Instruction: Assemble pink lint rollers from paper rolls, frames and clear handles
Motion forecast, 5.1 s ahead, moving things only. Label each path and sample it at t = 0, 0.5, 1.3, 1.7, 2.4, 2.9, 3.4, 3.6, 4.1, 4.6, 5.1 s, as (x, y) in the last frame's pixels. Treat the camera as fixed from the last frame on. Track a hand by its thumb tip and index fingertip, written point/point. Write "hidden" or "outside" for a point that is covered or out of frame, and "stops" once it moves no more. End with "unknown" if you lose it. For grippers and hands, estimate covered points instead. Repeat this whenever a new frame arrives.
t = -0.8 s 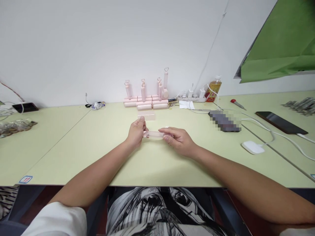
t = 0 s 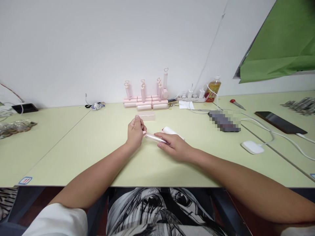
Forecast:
clear pinkish plastic handle: (155, 138) (155, 136) (158, 137) (160, 138) (160, 139) (160, 141) (160, 143) (160, 143) (156, 136) (158, 134) (158, 133)
left hand: (138, 113)/(142, 124) (138, 114)/(142, 124) (154, 124)/(153, 131) (158, 134)/(157, 136) (160, 132)/(155, 133) (159, 131)/(155, 137) (159, 131)/(156, 138) (159, 132)/(157, 139) (152, 125)/(151, 131) (162, 139)/(162, 133) (159, 136)/(158, 136)
right hand: (158, 144)/(153, 137) (160, 143)/(155, 135) (161, 143)/(156, 135) (161, 143)/(157, 139) (160, 144)/(158, 141) (161, 146)/(159, 144) (159, 148)/(162, 146) (159, 149)/(162, 148) (161, 137)/(161, 140) (171, 124)/(171, 124) (170, 129)/(168, 123)

